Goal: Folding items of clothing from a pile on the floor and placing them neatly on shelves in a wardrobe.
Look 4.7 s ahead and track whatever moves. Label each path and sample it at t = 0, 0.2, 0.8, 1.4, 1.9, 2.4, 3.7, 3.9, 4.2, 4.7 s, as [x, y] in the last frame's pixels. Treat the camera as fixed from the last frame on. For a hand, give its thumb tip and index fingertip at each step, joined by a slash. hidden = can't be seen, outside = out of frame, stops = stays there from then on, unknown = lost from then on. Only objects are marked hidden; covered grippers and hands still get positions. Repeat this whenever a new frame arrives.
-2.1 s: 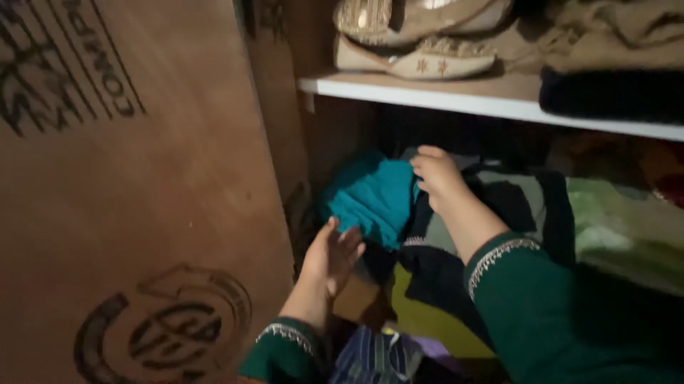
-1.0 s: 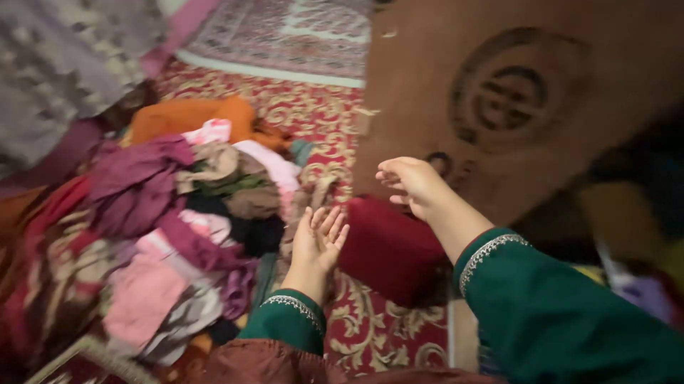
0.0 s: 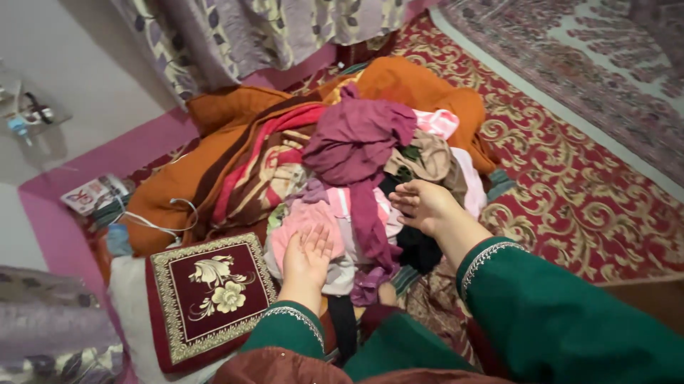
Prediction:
light pink scarf with white lace trim: [303, 227] [303, 227] [303, 227] [303, 227] [303, 227] [315, 216] outside outside outside [232, 26]
left hand: [299, 232]/[309, 225] [298, 214]/[306, 210] [332, 144]/[339, 148] [325, 177]/[332, 183] [326, 202]/[332, 205] [301, 248]/[308, 245] outside/[272, 5] outside outside/[268, 4] [165, 6]/[195, 1]
right hand: [407, 186]/[401, 190] [396, 166]/[391, 171] [383, 150]/[380, 154] [372, 192]/[371, 193] [354, 206]/[353, 207] [336, 227]/[343, 225] [333, 37]/[304, 21] outside [301, 32]/[298, 18] [346, 56]/[337, 57]

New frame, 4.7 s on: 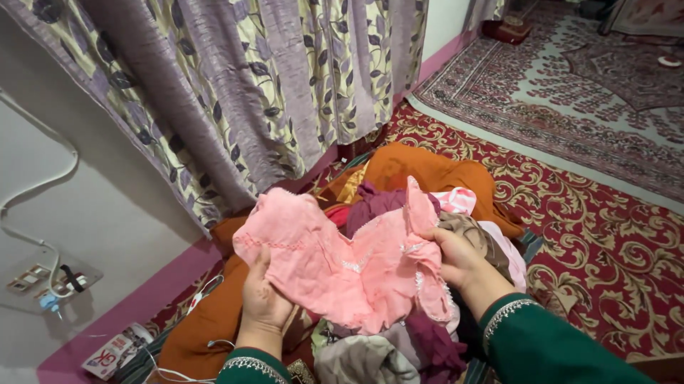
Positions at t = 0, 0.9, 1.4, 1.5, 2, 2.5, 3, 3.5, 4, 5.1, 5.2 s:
light pink scarf with white lace trim: [347, 267] [330, 267] [390, 285] [415, 303] [386, 334] [372, 300] [380, 244] [378, 324] [402, 285] [392, 289] [393, 283]
left hand: [265, 246]/[284, 225] [296, 252]/[324, 236] [315, 244]/[319, 225] [333, 245]/[339, 224] [387, 279]/[379, 268] [313, 265]/[317, 257] [263, 246]/[264, 241] [355, 239]/[356, 235] [341, 275]/[343, 267] [310, 267]/[317, 261] [291, 270]/[298, 265]
right hand: [421, 230]/[410, 231] [373, 239]/[366, 233] [390, 226]/[385, 222] [386, 239]/[379, 239] [393, 263]/[386, 259] [449, 208]/[446, 201] [526, 171]/[509, 165] [400, 227]/[398, 191] [459, 164]/[448, 165] [481, 168]/[465, 166] [519, 159]/[511, 153]

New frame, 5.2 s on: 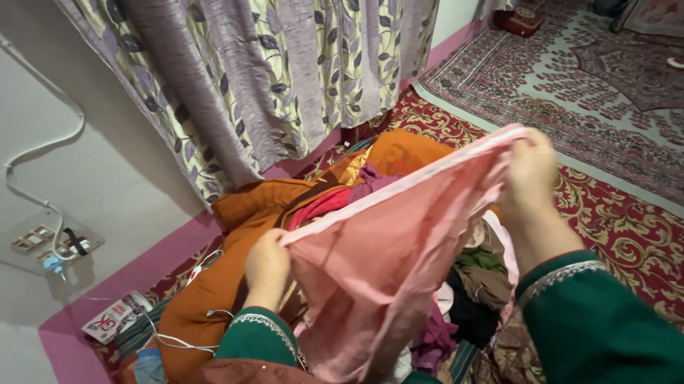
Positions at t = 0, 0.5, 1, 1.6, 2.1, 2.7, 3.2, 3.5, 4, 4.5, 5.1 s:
light pink scarf with white lace trim: [383, 251] [380, 230] [356, 261] [377, 239] [363, 231] [336, 292] [351, 275] [344, 246] [340, 252] [359, 267] [352, 286]
left hand: [283, 241]/[290, 236] [287, 204]/[289, 202] [310, 210]/[311, 203] [318, 221]/[298, 199] [219, 220]/[225, 205] [141, 230]/[119, 209] [208, 235]/[224, 226] [138, 246]/[98, 243] [230, 233]/[235, 224] [215, 245]/[226, 237] [163, 250]/[170, 239]
right hand: [513, 139]/[505, 133] [492, 150]/[486, 142] [391, 189]/[396, 192] [465, 162]/[461, 165] [482, 154]/[478, 156] [514, 135]/[506, 133] [451, 186]/[444, 186] [586, 118]/[591, 119] [536, 134]/[530, 132] [532, 158]/[532, 151] [540, 173]/[537, 169]

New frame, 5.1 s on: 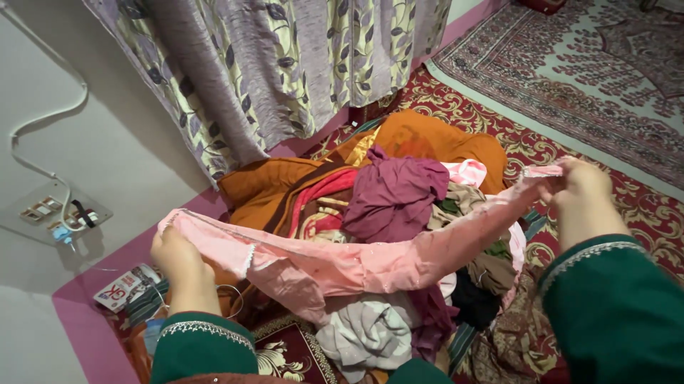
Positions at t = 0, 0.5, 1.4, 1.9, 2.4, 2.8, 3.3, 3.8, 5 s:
light pink scarf with white lace trim: [358, 267] [356, 253] [376, 277] [362, 279] [361, 294] [377, 272] [430, 246] [404, 253] [462, 262]
left hand: [168, 224]/[175, 213] [173, 213]/[178, 204] [245, 214]/[252, 214] [337, 219]/[338, 212] [355, 216]/[365, 214] [391, 257]/[377, 239] [348, 266]/[342, 257] [365, 208]/[366, 197] [322, 315]/[317, 293]
right hand: [557, 159]/[554, 154] [601, 127]/[599, 123] [555, 144]/[552, 145] [403, 213]/[396, 207] [373, 239]/[386, 227] [421, 187]/[428, 182] outside [475, 165]/[460, 160] outside/[679, 135]

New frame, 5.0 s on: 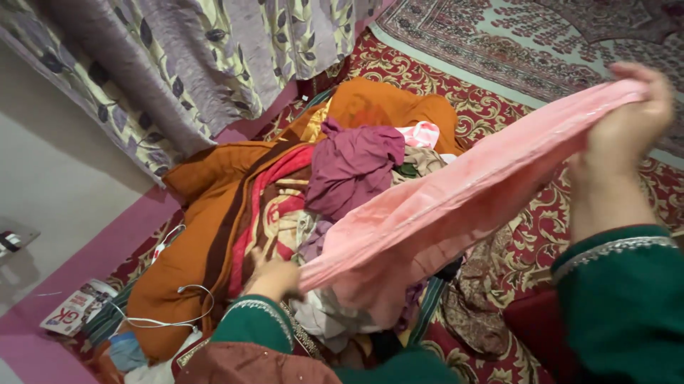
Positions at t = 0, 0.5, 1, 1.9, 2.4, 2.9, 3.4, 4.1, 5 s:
light pink scarf with white lace trim: [427, 224] [400, 258] [384, 290] [440, 298] [417, 314] [375, 307] [358, 284] [390, 299] [404, 279]
left hand: [301, 296]/[294, 275] [219, 260]/[171, 237] [136, 275]/[83, 272] [175, 365]/[165, 342] [220, 344]/[202, 348] [246, 316]/[234, 319] [276, 295]/[268, 285] [366, 252]/[367, 246] [402, 246]/[398, 240]
right hand: [624, 82]/[613, 72] [587, 172]/[577, 160] [603, 216]/[595, 177] outside [605, 204]/[596, 196] [488, 187]/[488, 188] [451, 216]/[452, 209] [381, 270]/[378, 256] [402, 258]/[408, 237]

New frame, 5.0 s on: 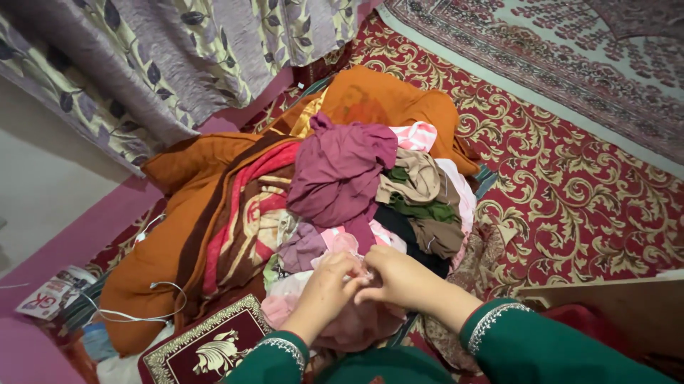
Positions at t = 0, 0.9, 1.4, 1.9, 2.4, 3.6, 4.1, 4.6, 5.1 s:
light pink scarf with white lace trim: [358, 320] [336, 303] [338, 276] [354, 257] [348, 244] [386, 254] [370, 247] [352, 241] [333, 227]
left hand: [362, 281]/[357, 274] [344, 262]/[345, 255] [323, 310]/[327, 297] [283, 270]/[285, 270] [235, 228]/[234, 218] [282, 238]/[285, 236] [249, 210]/[240, 200] [220, 193]/[214, 187] [170, 158]/[168, 155]
right hand: [358, 297]/[368, 273] [343, 273]/[356, 258] [370, 255]/[372, 249] [449, 175]/[450, 174] [467, 174]/[466, 167] [575, 143]/[577, 146] [549, 153]/[558, 157] [515, 171]/[516, 167] [486, 155]/[487, 149]

